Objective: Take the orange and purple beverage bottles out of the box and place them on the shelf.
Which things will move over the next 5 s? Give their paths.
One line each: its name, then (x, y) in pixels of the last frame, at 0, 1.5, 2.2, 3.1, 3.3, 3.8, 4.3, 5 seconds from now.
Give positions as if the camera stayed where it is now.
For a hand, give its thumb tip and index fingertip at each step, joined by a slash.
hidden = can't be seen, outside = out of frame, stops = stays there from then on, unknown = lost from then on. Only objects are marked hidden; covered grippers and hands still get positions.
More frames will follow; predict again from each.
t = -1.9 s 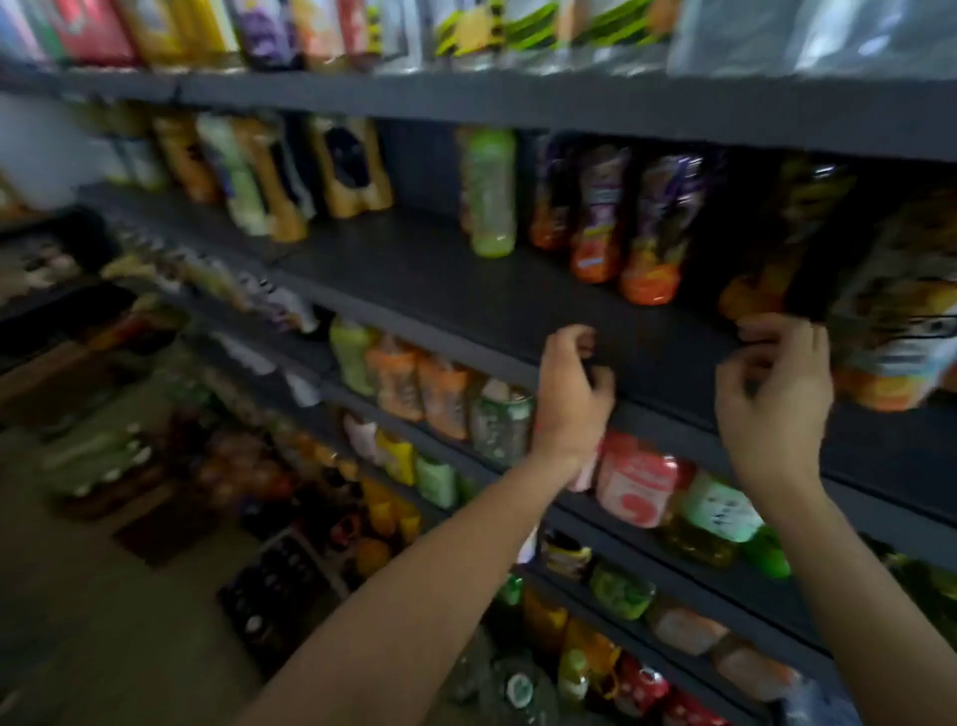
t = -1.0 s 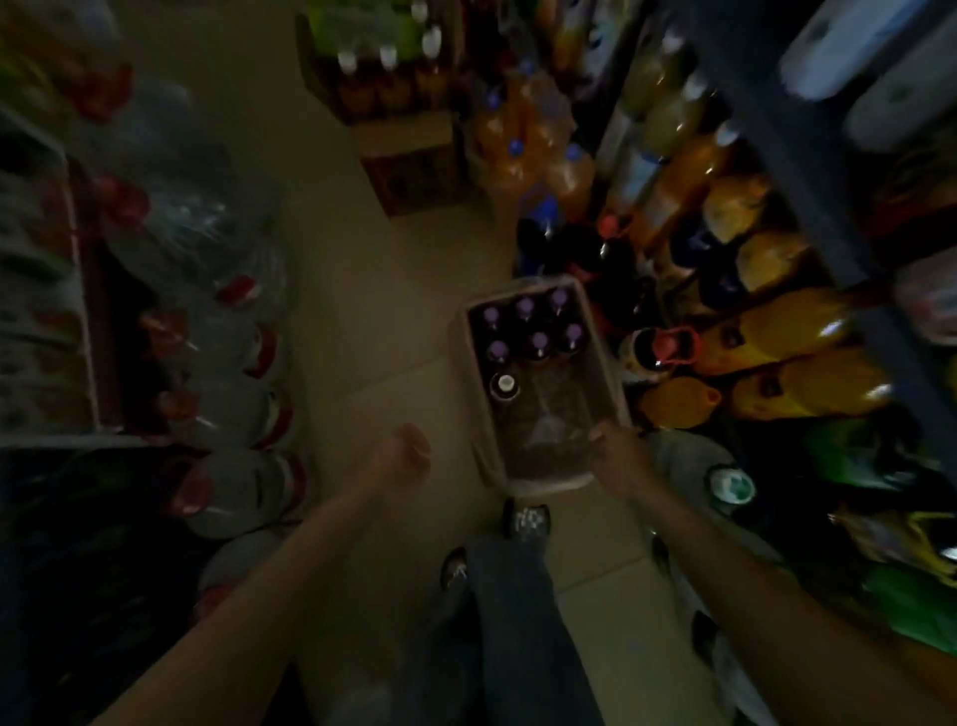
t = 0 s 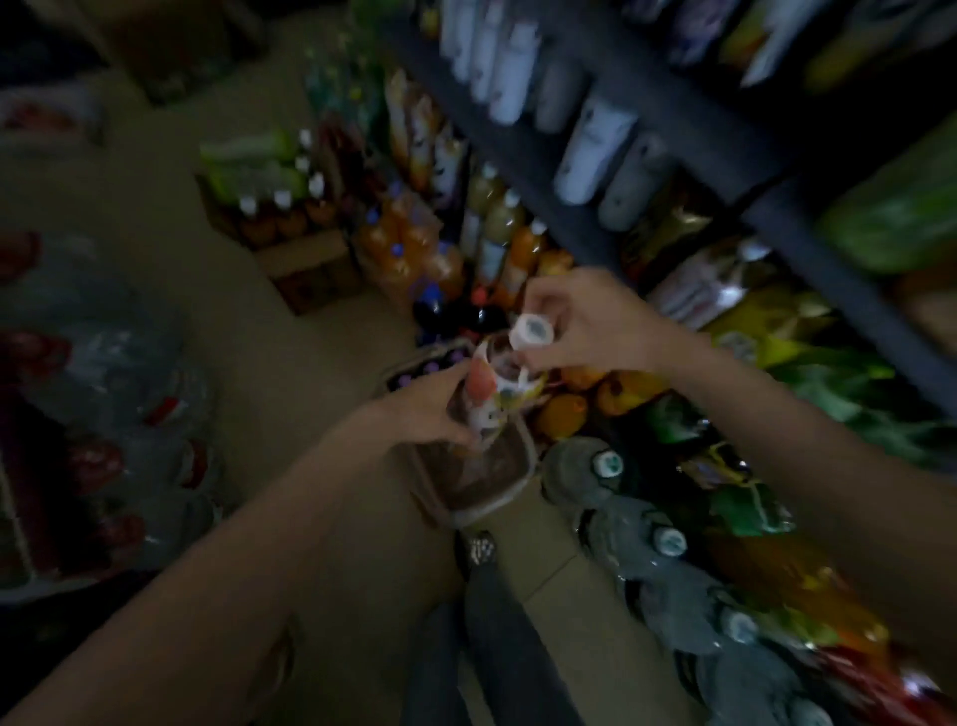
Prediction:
purple iced tea bottle: (447, 401) (447, 401) (447, 401) (447, 401) (447, 401) (430, 411) (345, 459) (358, 300)
purple iced tea bottle: (417, 414) (417, 414) (417, 414) (417, 414) (417, 414) (417, 414) (414, 410) (411, 243)

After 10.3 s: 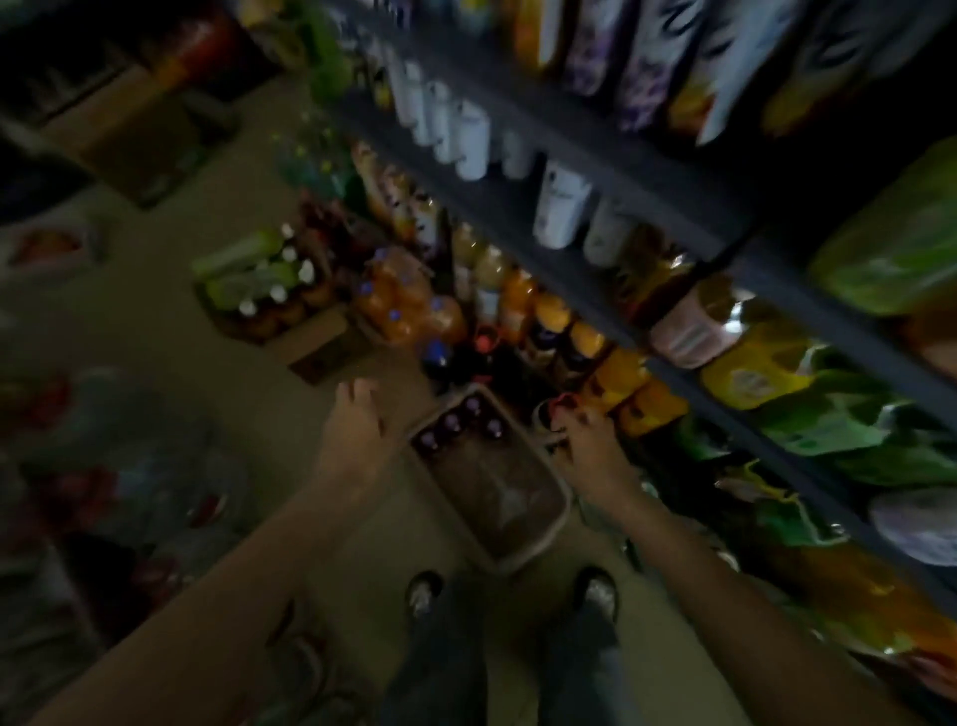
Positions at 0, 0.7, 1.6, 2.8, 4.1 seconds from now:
purple iced tea bottle: (493, 430) (482, 431) (374, 479) hidden hidden
left hand: (378, 421)/(372, 395) (429, 454)/(420, 441) (392, 480)/(379, 465) unknown
right hand: (557, 447)/(553, 423) (483, 437)/(485, 425) (446, 425)/(444, 415) unknown

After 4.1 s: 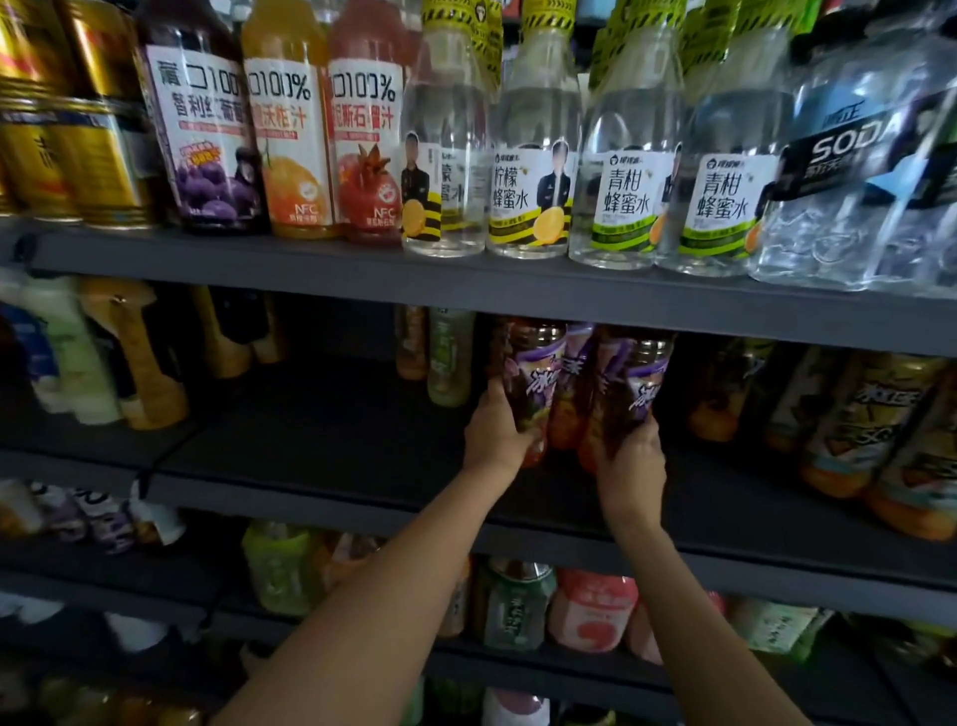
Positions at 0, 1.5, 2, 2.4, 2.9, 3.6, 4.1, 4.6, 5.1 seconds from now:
purple iced tea bottle: (630, 397) hidden hidden hidden hidden (674, 384) stops
purple iced tea bottle: hidden outside outside outside outside outside (443, 426) (474, 416) (509, 420)
purple iced tea bottle: outside outside outside outside outside (147, 525) (606, 431) (584, 412) (610, 394)
left hand: (540, 422)/(509, 374) outside outside outside outside outside/(24, 496) (469, 468)/(454, 410) (500, 456)/(484, 401) (527, 464)/(507, 411)
right hand: (592, 439)/(643, 411) outside outside outside outside (139, 318)/(206, 385) (624, 350)/(656, 356) (554, 434)/(631, 380) (585, 428)/(639, 393)

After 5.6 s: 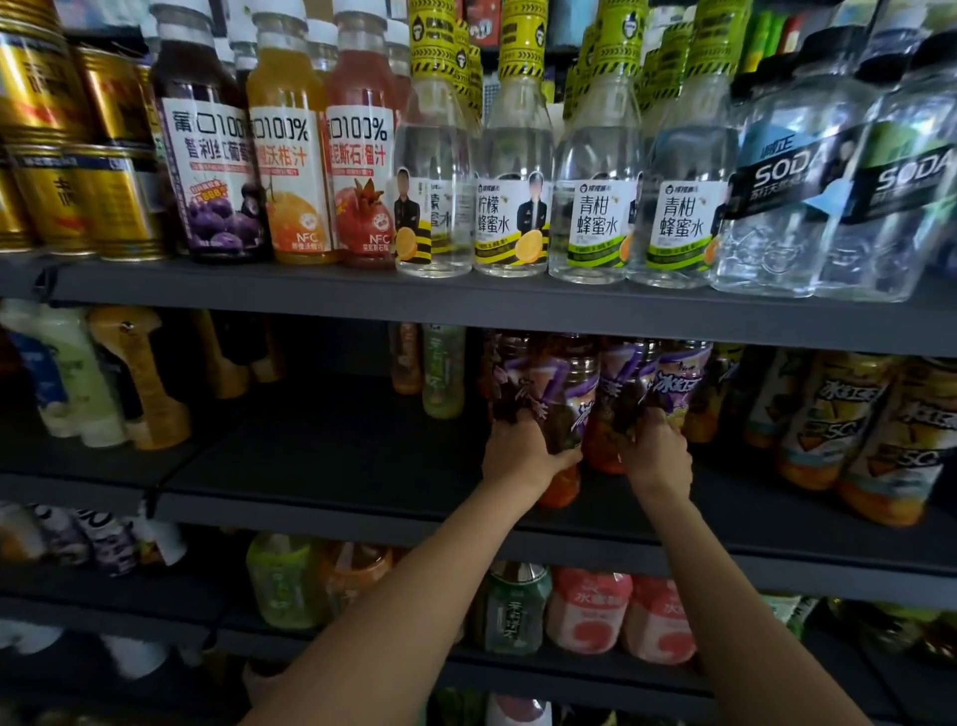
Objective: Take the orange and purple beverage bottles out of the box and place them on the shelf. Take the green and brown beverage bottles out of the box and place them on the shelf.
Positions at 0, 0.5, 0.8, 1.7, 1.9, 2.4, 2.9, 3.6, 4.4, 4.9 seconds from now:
green tea bottle with white cap: outside outside outside outside outside outside outside outside outside (156, 448)
green tea bottle with white cap: outside outside outside outside outside outside outside outside outside (425, 418)
left hand: (578, 449)/(532, 414) (492, 474)/(482, 437) (130, 633)/(124, 615) outside outside outside outside outside outside (183, 491)/(187, 427)
right hand: (622, 437)/(643, 420) (567, 442)/(584, 413) (240, 529)/(243, 493) outside outside unknown

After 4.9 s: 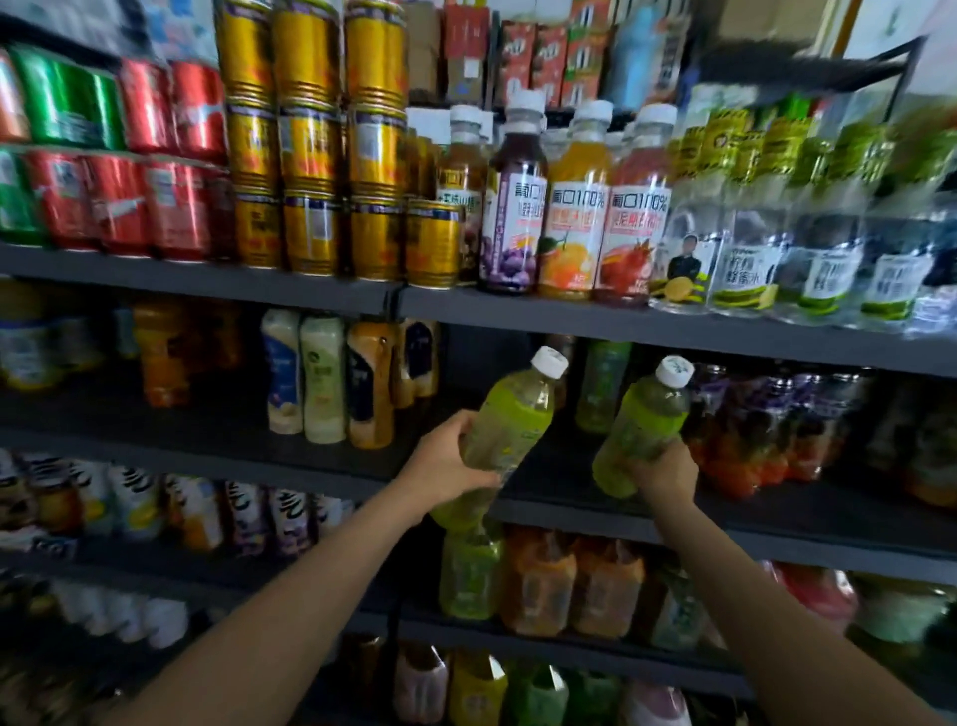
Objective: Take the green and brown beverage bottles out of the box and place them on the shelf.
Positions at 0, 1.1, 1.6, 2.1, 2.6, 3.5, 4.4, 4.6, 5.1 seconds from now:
green tea bottle with white cap: (501, 437) (624, 410) (624, 405) hidden hidden hidden hidden hidden hidden
green tea bottle with white cap: (643, 428) hidden (601, 381) hidden hidden hidden hidden hidden hidden
left hand: (508, 473)/(495, 423) (640, 432)/(600, 400) (514, 448)/(502, 430) outside outside outside outside outside outside
right hand: (622, 448)/(648, 442) (627, 462)/(638, 431) (617, 457)/(621, 431) outside outside outside outside outside outside

